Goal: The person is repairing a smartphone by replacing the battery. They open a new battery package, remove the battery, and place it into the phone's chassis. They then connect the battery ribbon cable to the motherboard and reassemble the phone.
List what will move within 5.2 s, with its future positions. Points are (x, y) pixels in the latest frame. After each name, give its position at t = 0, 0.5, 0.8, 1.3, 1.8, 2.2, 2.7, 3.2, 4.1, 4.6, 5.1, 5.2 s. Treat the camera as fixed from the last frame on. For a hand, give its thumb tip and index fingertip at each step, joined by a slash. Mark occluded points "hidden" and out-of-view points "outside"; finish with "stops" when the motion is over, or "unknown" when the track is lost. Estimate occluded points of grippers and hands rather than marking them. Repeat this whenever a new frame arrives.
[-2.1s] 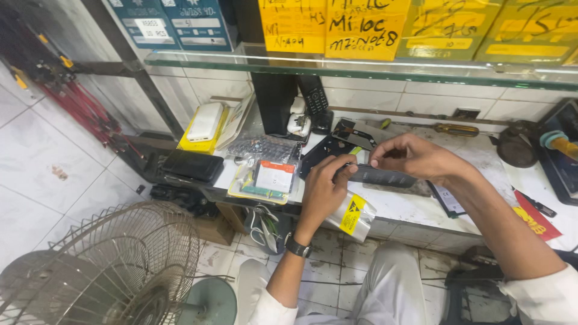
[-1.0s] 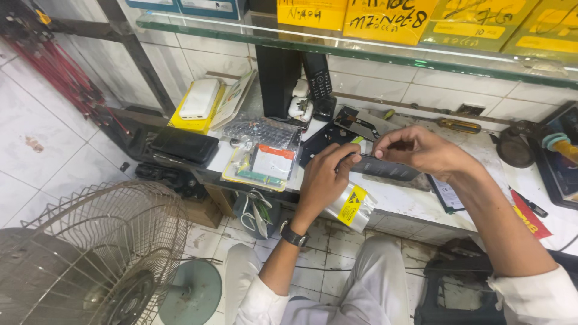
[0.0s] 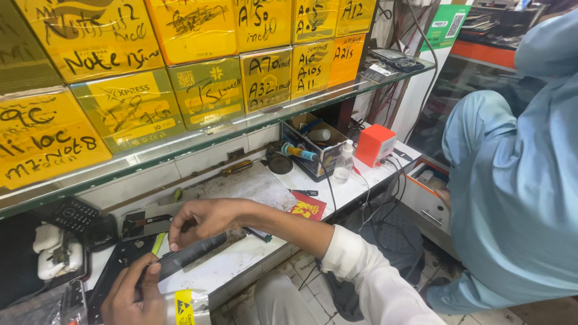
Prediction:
open smartphone chassis: (188, 255) (193, 251) (189, 249) (181, 260) (180, 260) (173, 266) (163, 288) (167, 310) (174, 304) stops
clear anti-static pouch with yellow label: (184, 309) (186, 300) (182, 309) (170, 324) outside outside outside outside outside outside outside outside
black battery with printed label and yellow dot: hidden hidden hidden hidden hidden hidden (162, 280) (162, 283) (163, 288) (169, 273) outside outside
left hand: (159, 264)/(154, 258) (158, 262)/(153, 256) (154, 265)/(149, 259) (140, 275)/(138, 266) (140, 275)/(137, 265) (143, 278)/(140, 269) outside/(119, 323) outside outside outside outside outside
right hand: (182, 248)/(175, 252) (182, 249)/(175, 252) (181, 245)/(176, 248) (173, 254)/(168, 258) (173, 253)/(168, 258) (178, 269)/(166, 261) (186, 302)/(167, 294) (162, 322)/(153, 315) (164, 314)/(138, 294) (171, 264)/(152, 249) (216, 318)/(203, 295) outside/(207, 319)

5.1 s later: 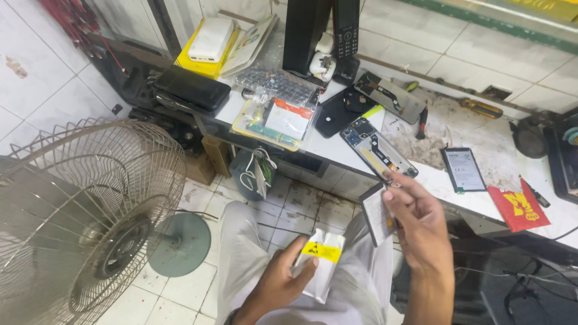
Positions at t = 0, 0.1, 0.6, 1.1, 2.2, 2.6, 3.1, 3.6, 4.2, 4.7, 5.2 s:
clear anti-static pouch with yellow label: (318, 265) (319, 254) (331, 249) (338, 254) (351, 258) (353, 264) (346, 270) (342, 263) (333, 280) (332, 317) (331, 321)
black battery with printed label and yellow dot: (378, 214) (365, 228) (361, 243) (384, 243) (376, 243) (375, 244) (379, 245) (396, 256) (375, 271) (356, 293) (358, 295)
left hand: (316, 262)/(316, 248) (320, 250)/(319, 234) (330, 238)/(326, 241) (326, 254)/(330, 240) (336, 259)/(335, 243) (345, 266)/(343, 250) (332, 255)/(337, 247) (329, 260)/(322, 241) (320, 263)/(319, 260) (330, 294)/(326, 280) (328, 298)/(324, 280)
right hand: (389, 198)/(391, 173) (374, 210)/(376, 191) (365, 227)/(373, 207) (417, 230)/(422, 229) (415, 243)/(427, 250) (417, 245)/(423, 251) (422, 247)/(424, 253) (432, 256)/(445, 269) (395, 268)/(406, 270) (370, 279)/(373, 277) (373, 281)/(376, 280)

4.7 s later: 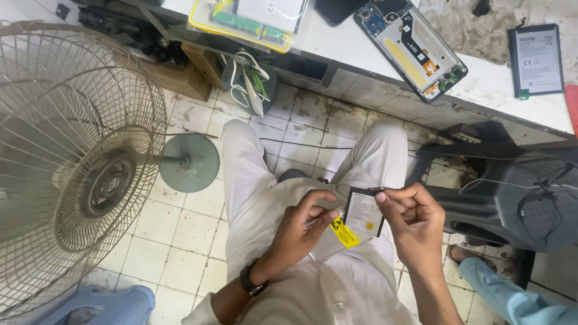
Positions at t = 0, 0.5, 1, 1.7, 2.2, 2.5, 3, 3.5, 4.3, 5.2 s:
clear anti-static pouch with yellow label: (336, 237) (334, 241) (330, 245) (320, 242) (316, 238) (309, 232) (313, 239) (314, 233) (325, 237) (312, 225)
black battery with printed label and yellow dot: (364, 213) (366, 216) (358, 224) (349, 221) (348, 216) (347, 210) (351, 212) (355, 225) (337, 226) (312, 230)
left hand: (335, 214)/(332, 200) (333, 219)/(329, 200) (325, 221)/(322, 204) (317, 221)/(319, 205) (314, 227)/(320, 209) (308, 211)/(309, 208) (312, 222)/(309, 205) (311, 229)/(309, 215) (314, 229)/(316, 216) (306, 210)/(310, 210)
right hand: (382, 199)/(385, 198) (385, 202)/(388, 201) (375, 208)/(379, 206) (368, 206)/(373, 208) (367, 204)/(373, 206) (371, 202)/(377, 204) (373, 204)/(379, 207) (382, 219)/(390, 221) (360, 224)/(371, 226) (328, 229)/(324, 213)

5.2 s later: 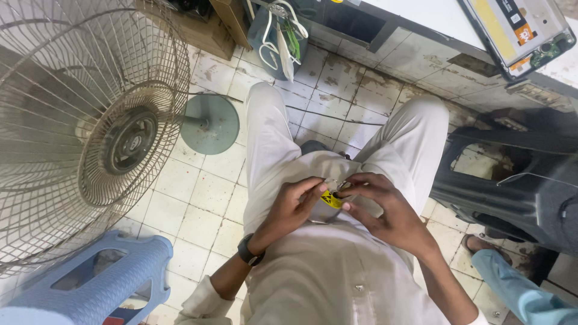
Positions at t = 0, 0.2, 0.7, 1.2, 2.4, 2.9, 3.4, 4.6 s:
clear anti-static pouch with yellow label: (329, 204) (330, 203) (330, 203) (333, 202) (326, 173) (284, 159) (246, 145) outside
black battery with printed label and yellow dot: (329, 209) (329, 209) (328, 210) (331, 210) (327, 176) (285, 168) (250, 155) outside
left hand: (324, 188)/(326, 188) (325, 191)/(327, 188) (325, 194)/(326, 199) (329, 195)/(330, 196) (314, 177)/(313, 164) (266, 143)/(268, 132) (225, 127)/(219, 109) outside
right hand: (346, 210)/(343, 193) (344, 208)/(342, 192) (338, 203)/(341, 186) (340, 200)/(349, 181) (334, 178)/(335, 158) (270, 0)/outside outside outside

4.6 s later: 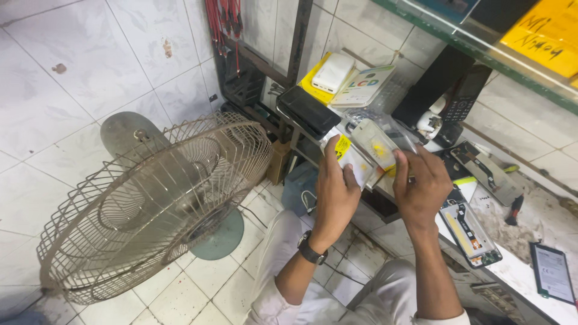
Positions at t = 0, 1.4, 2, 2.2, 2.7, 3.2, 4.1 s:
packaged battery with orange stripe: (397, 135) (384, 156) (394, 151) (394, 152) (394, 145) (390, 148) (369, 161)
white, green and yellow battery package: (375, 144) (365, 167) (381, 151) (380, 152) (380, 150) (376, 152) (330, 161)
yellow-orange battery packet: (383, 172) (351, 156) (359, 165) (358, 166) (354, 163) (363, 165) (360, 169)
left hand: (349, 165)/(335, 133) (344, 160)/(351, 175) (338, 164)/(350, 165) (337, 165)/(350, 166) (336, 161)/(348, 166) (352, 157)/(335, 156) (316, 160)/(316, 161)
right hand: (398, 153)/(405, 154) (370, 202)/(384, 166) (402, 169)/(400, 164) (402, 170)/(400, 164) (402, 169)/(402, 166) (397, 172)/(398, 164) (383, 187)/(366, 163)

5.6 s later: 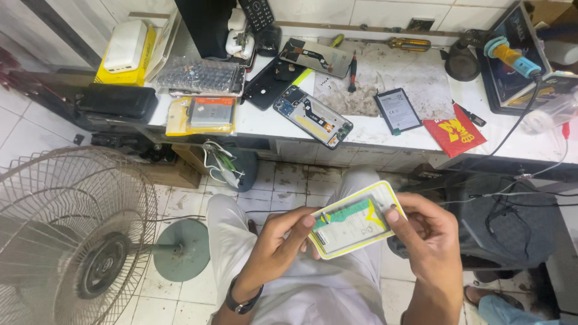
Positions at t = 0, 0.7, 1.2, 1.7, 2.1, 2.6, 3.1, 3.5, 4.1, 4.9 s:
white, green and yellow battery package: (352, 221) (345, 239) (333, 240) (340, 237) (335, 238) (337, 254) (308, 248) (311, 288) (344, 272) (344, 282)
black battery with plain white back: hidden hidden hidden hidden hidden hidden (358, 236) (364, 221) (343, 218) (347, 226)
left hand: (311, 219)/(330, 217) (315, 233)/(320, 238) (306, 201)/(350, 258) (332, 231)/(335, 254) (335, 240)/(333, 255) (325, 258)/(313, 265) (293, 245)/(323, 247) (311, 283)/(334, 280) (338, 237)/(360, 225) (340, 252)/(363, 251)
right hand: (391, 217)/(388, 203) (362, 218)/(387, 233) (352, 203)/(356, 219) (347, 242)/(335, 226) (342, 250)/(328, 240) (349, 259)/(339, 245) (365, 204)/(376, 204) (359, 194)/(365, 191) (395, 198)/(364, 189) (392, 215)/(362, 205)

